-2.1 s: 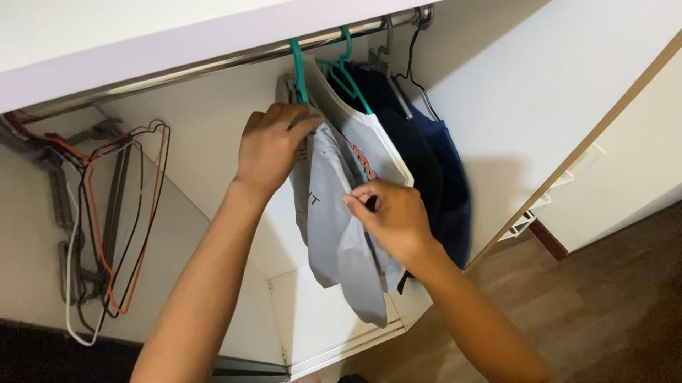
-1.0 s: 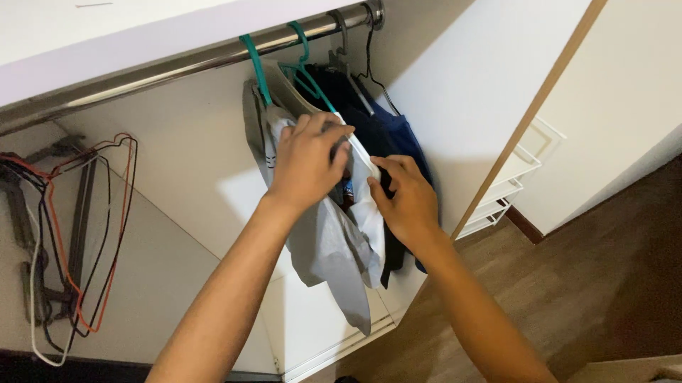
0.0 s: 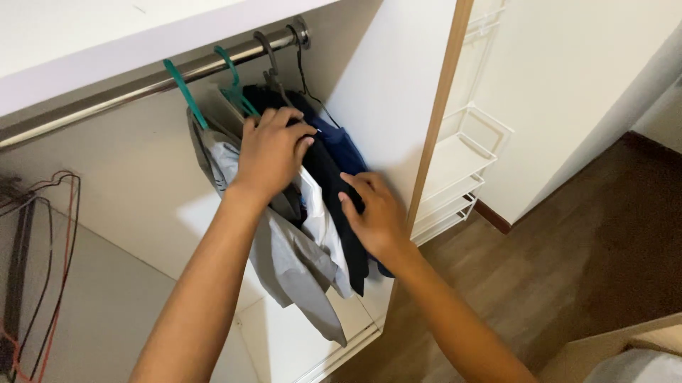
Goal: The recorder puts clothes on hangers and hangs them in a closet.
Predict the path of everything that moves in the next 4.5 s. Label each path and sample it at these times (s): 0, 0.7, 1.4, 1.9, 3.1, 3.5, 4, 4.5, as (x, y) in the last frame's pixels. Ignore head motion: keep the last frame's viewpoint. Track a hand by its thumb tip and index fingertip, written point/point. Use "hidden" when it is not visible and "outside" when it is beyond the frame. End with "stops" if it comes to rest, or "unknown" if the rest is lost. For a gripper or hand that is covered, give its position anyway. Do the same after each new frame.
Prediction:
gray lettered sweatshirt: (272, 239) (324, 220) (306, 231) (374, 282) stops
white printed T-shirt: (318, 213) (357, 177) (335, 197) (351, 204) hidden hidden hidden hidden
left hand: (308, 142)/(312, 134) (325, 162)/(298, 135) (321, 180)/(299, 135) (360, 190)/(356, 157) (554, 382)/(596, 349) outside outside outside
right hand: (343, 194)/(344, 174) (333, 219)/(332, 184) (352, 192)/(352, 166) (391, 196)/(397, 163) outside/(598, 367) outside outside outside

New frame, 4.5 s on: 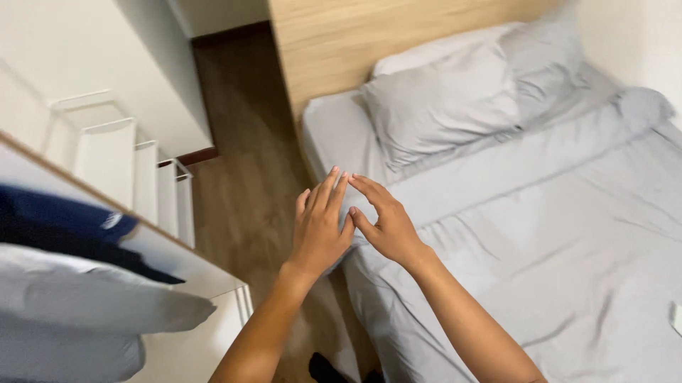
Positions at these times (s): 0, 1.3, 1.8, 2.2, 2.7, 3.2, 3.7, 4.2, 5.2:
left hand: (351, 213)/(344, 175) (126, 280)/(84, 261) outside outside outside outside outside outside outside
right hand: (351, 209)/(349, 177) (126, 279)/(95, 257) outside outside outside outside outside outside outside

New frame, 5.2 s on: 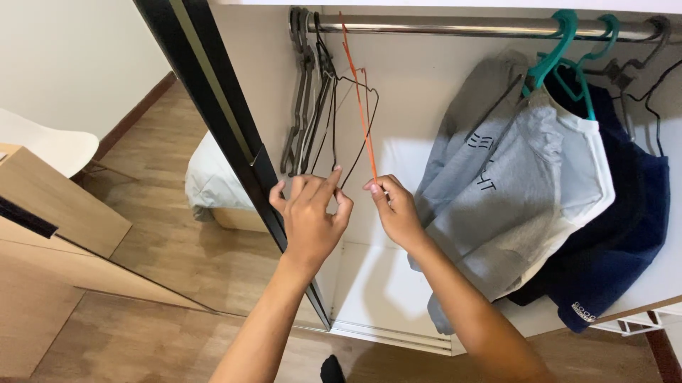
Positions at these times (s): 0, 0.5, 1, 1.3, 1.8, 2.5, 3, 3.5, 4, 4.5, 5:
orange wire hanger: (362, 106) (371, 108) (351, 133) (353, 145) (361, 144) (366, 135) (382, 137) (376, 148) (374, 146) (375, 162) (371, 186)
white wire hanger: (313, 122) (314, 123) (294, 162) (294, 162) (294, 162) (308, 126) (316, 126) (348, 156) (349, 154) (354, 175) (361, 201)
black wire hanger: (350, 128) (357, 127) (333, 147) (333, 147) (339, 144) (335, 138) (335, 138) (362, 152) (372, 156) (373, 172) (366, 197)
black wire hanger: (323, 122) (321, 123) (302, 157) (302, 157) (302, 157) (312, 131) (322, 132) (355, 157) (358, 155) (355, 186) (356, 205)
left hand: (339, 192)/(340, 171) (319, 186)/(321, 157) (356, 198)/(336, 171) (363, 208)/(335, 171) (367, 208)/(346, 162) (300, 180)/(298, 136) (328, 185)/(323, 148) (384, 216)/(386, 194) (395, 238)/(395, 223) (357, 153)/(350, 139) (364, 105)/(350, 112)
right hand: (372, 187)/(366, 188) (394, 184)/(386, 185) (386, 195)/(378, 196) (381, 208)/(371, 207) (401, 201)/(391, 200) (430, 174)/(423, 172) (455, 176)/(449, 175) (412, 201)/(413, 192) (379, 183)/(378, 163) (387, 192)/(385, 170) (372, 146)/(371, 126)

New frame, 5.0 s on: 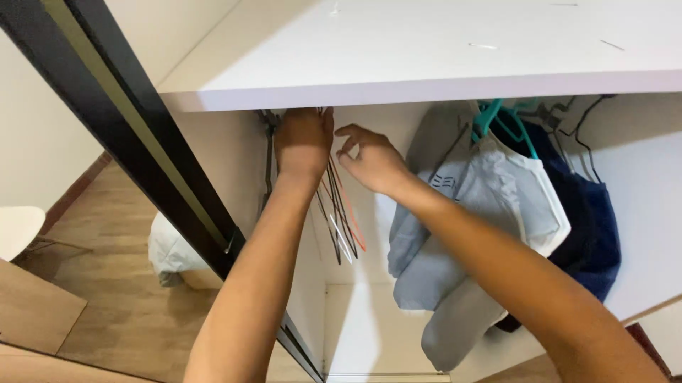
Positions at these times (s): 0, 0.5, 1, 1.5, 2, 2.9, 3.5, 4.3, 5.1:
orange wire hanger: (345, 197) (353, 192) (344, 157) (314, 100) (314, 100) (314, 100) (314, 100) (314, 100) (319, 114)
white wire hanger: (336, 213) (339, 201) (330, 168) (320, 102) (267, 130) (267, 130) (267, 130) (240, 125) (259, 138)
black wire hanger: (341, 207) (350, 195) (344, 167) (282, 125) (282, 125) (282, 125) (282, 125) (282, 125) (315, 142)
black wire hanger: (330, 218) (341, 197) (341, 172) (237, 141) (237, 141) (237, 141) (237, 141) (237, 141) (265, 157)
left hand: (330, 110)/(315, 118) (327, 130)/(322, 123) (334, 150)/(329, 139) (338, 159)/(328, 144) (324, 182)/(319, 154) (249, 203)/(253, 174) (248, 211)/(242, 180) (247, 193)/(249, 184) (238, 216)/(243, 211)
right hand: (343, 154)/(339, 132) (337, 134)/(338, 115) (344, 159)/(342, 142) (350, 168)/(348, 154) (327, 183)/(324, 160) (282, 217)/(272, 184) (269, 223)/(265, 188) (268, 213)/(257, 176) (262, 230)/(258, 200)

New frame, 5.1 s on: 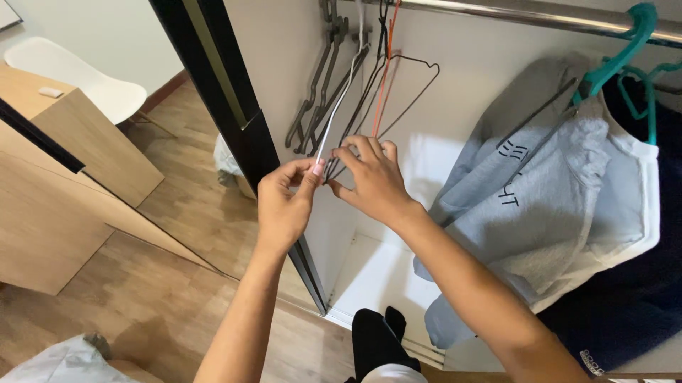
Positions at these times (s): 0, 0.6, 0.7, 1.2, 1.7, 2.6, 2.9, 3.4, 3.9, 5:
orange wire hanger: (384, 90) (366, 99) (366, 99) (349, 93) (344, 87) (272, 169) (221, 288) outside outside outside
white wire hanger: (341, 96) (342, 100) (346, 100) (342, 94) (335, 88) (264, 175) (220, 299) outside outside outside
black wire hanger: (389, 106) (379, 108) (377, 108) (362, 104) (363, 91) (285, 175) (231, 274) outside outside outside
black wire hanger: (360, 101) (358, 102) (360, 103) (349, 97) (342, 91) (269, 176) (225, 296) outside outside outside
left hand: (319, 164)/(322, 162) (324, 167)/(317, 163) (329, 160)/(316, 148) (343, 163)/(342, 145) (338, 162)/(337, 143) (293, 246)/(289, 234) (288, 324)/(270, 318) outside outside outside
right hand: (333, 186)/(334, 155) (352, 165)/(368, 129) (345, 165)/(357, 132) (342, 153)/(341, 126) (339, 153)/(341, 123) (292, 240)/(282, 211) (280, 317)/(253, 303) outside outside outside

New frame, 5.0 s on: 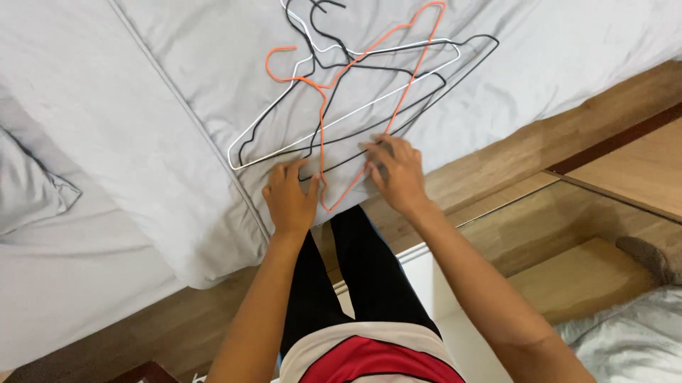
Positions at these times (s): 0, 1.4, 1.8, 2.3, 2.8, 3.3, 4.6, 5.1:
orange wire hanger: (362, 101) (287, 139) (258, 121) (258, 121) (258, 121) (258, 121) (258, 121) hidden
black wire hanger: (384, 101) (408, 167) (379, 163) (294, 142) (300, 153) (335, 115) outside outside
left hand: (319, 177)/(304, 162) (279, 207)/(274, 205) (342, 211)/(350, 212) (281, 208)/(284, 195) (250, 202)/(255, 190) (265, 158)/(271, 147) outside outside
right hand: (371, 167)/(365, 144) (423, 191)/(421, 190) (399, 209)/(395, 207) (336, 178)/(332, 151) (312, 159)/(312, 126) (344, 118)/(352, 76) outside outside

